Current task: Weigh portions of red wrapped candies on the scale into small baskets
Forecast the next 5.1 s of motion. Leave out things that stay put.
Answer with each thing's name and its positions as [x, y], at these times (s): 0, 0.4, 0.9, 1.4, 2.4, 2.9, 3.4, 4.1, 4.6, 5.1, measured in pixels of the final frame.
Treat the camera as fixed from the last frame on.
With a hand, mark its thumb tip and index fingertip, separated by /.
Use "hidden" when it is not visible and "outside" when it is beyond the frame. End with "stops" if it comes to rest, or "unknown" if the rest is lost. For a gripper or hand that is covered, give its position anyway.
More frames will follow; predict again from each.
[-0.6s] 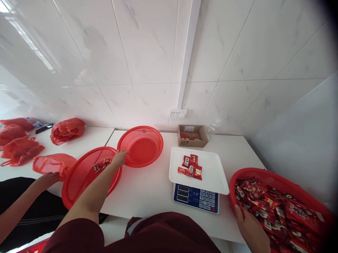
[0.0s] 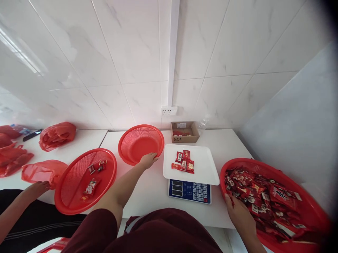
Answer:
small bunch of red wrapped candies: [180, 162] [180, 161] [178, 162] [164, 160] [138, 155] stops
pair of red wrapped candies: [189, 161] [189, 161] [189, 161] [189, 161] [172, 149] [162, 152] [153, 155] stops
handful of red wrapped candies: hidden hidden hidden hidden hidden hidden [255, 196] [207, 175] [202, 175] [193, 176]
red candy with white label: hidden hidden hidden hidden hidden hidden [276, 193] [200, 168] stops
left hand: [159, 157]/[157, 155] [186, 175]/[183, 157] [184, 166]/[182, 159] [156, 142]/[154, 141] [174, 152]/[174, 147] [170, 161]/[168, 154] [179, 174]/[180, 169] [174, 180]/[176, 176] [179, 184]/[179, 179] [194, 180]/[191, 173]
right hand: [226, 195]/[225, 197] [226, 195]/[225, 196] [227, 195]/[225, 196] [227, 195]/[224, 195] [232, 192]/[228, 189] [227, 192]/[230, 181] [251, 194]/[249, 190] [202, 167]/[201, 165] [200, 166]/[201, 165] [198, 170]/[197, 164]

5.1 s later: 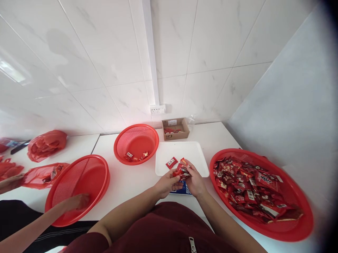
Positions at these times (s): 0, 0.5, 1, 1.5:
handful of red wrapped candies: [182, 171] [169, 177] [174, 178] [176, 178]
left hand: [182, 176]/[180, 169] [173, 179]/[170, 175] [169, 171]/[170, 174] [169, 174]/[169, 177]
right hand: [186, 165]/[185, 160] [190, 160]/[191, 156] [182, 174]/[178, 175] [183, 175]/[186, 182]

